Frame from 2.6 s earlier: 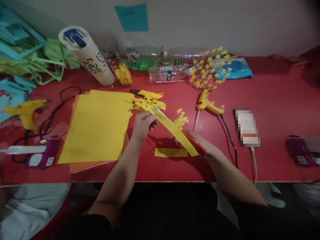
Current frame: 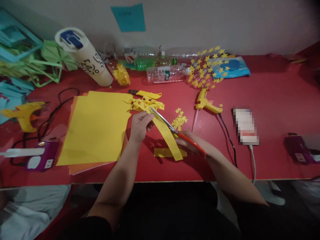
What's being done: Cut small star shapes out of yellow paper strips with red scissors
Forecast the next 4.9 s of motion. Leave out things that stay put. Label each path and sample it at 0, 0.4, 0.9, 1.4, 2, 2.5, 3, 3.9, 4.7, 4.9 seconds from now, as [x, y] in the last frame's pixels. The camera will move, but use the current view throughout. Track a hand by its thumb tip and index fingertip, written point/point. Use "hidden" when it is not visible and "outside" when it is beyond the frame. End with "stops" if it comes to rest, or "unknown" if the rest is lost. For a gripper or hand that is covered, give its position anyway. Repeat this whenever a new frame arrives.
red-handled scissors: [177, 133] [182, 134] [176, 132] [176, 132] [176, 132] [187, 139] [177, 131] stops
long yellow paper strip: [168, 135] [175, 135] [175, 128] [176, 129] [174, 128] [174, 130] [146, 127] [140, 133] stops
left hand: [153, 114]/[151, 123] [156, 112]/[153, 122] [157, 112]/[155, 124] [157, 111]/[156, 123] [157, 112]/[156, 122] [155, 112]/[153, 122] [149, 108]/[145, 108] [148, 110]/[146, 113] stops

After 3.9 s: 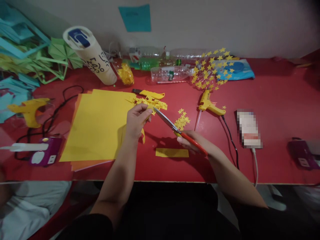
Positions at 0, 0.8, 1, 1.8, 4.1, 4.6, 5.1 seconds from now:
red-handled scissors: [179, 132] [180, 132] [180, 132] [174, 131] [195, 116] [184, 123] [180, 132]
long yellow paper strip: [143, 132] [144, 132] [144, 132] [153, 129] [157, 118] [149, 116] [134, 114]
left hand: [152, 109]/[150, 112] [154, 110]/[151, 113] [153, 110]/[150, 113] [154, 109]/[148, 116] [179, 127]/[174, 130] [165, 115]/[166, 120] [148, 106]/[152, 112]
right hand: [173, 139]/[187, 143] [172, 139]/[185, 144] [172, 140]/[183, 144] [162, 135]/[175, 143] [179, 125]/[183, 127] [175, 133]/[182, 136] [172, 141]/[181, 142]

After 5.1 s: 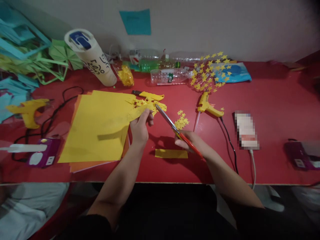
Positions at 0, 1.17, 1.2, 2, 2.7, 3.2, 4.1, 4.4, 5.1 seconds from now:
long yellow paper strip: [134, 115] [135, 118] [135, 118] [136, 117] [136, 117] [136, 117] [137, 117] [137, 116] [154, 115]
left hand: [148, 107]/[152, 113] [153, 110]/[154, 119] [153, 110]/[154, 119] [155, 110]/[156, 119] [154, 110]/[156, 119] [154, 110]/[155, 119] [154, 111]/[156, 119] [154, 110]/[157, 118] [155, 111]/[154, 113]

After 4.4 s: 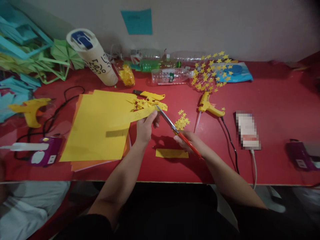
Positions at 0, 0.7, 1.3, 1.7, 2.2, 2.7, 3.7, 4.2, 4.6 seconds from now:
long yellow paper strip: [138, 115] [155, 115] [156, 129] [154, 129] [156, 129] [156, 129] [154, 115] [141, 108] [138, 108]
left hand: [155, 110]/[158, 117] [156, 110]/[155, 113] [157, 111]/[153, 119] [156, 112]/[152, 120] [156, 111]/[153, 120] [156, 110]/[153, 120] [147, 108]/[147, 111] [159, 110]/[160, 117] [151, 109]/[153, 118]

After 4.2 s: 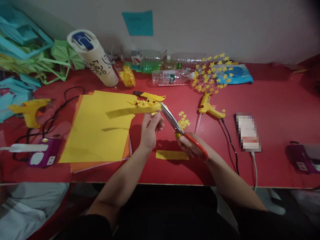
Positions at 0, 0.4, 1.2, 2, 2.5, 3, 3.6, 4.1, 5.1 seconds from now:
long yellow paper strip: [142, 110] [139, 110] [138, 105] [137, 105] [137, 104] [137, 104] [137, 108] [135, 111] [135, 114]
left hand: [160, 111]/[161, 119] [151, 110]/[153, 119] [151, 112]/[150, 116] [152, 114]/[150, 118] [151, 114]/[149, 118] [151, 114]/[149, 118] [150, 113]/[151, 118] [153, 110]/[154, 117] [153, 111]/[154, 117]
right hand: [175, 137]/[183, 146] [170, 142]/[182, 146] [172, 145]/[183, 147] [173, 146]/[186, 149] [172, 145]/[186, 148] [172, 145]/[186, 147] [172, 145]/[186, 147] [171, 143]/[181, 148] [169, 143]/[178, 148]

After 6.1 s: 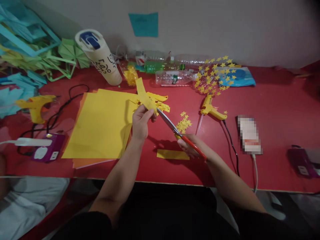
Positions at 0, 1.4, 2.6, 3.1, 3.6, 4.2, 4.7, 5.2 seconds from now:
long yellow paper strip: [144, 97] [153, 104] [155, 106] [155, 106] [154, 106] [153, 104] [151, 102] [149, 101]

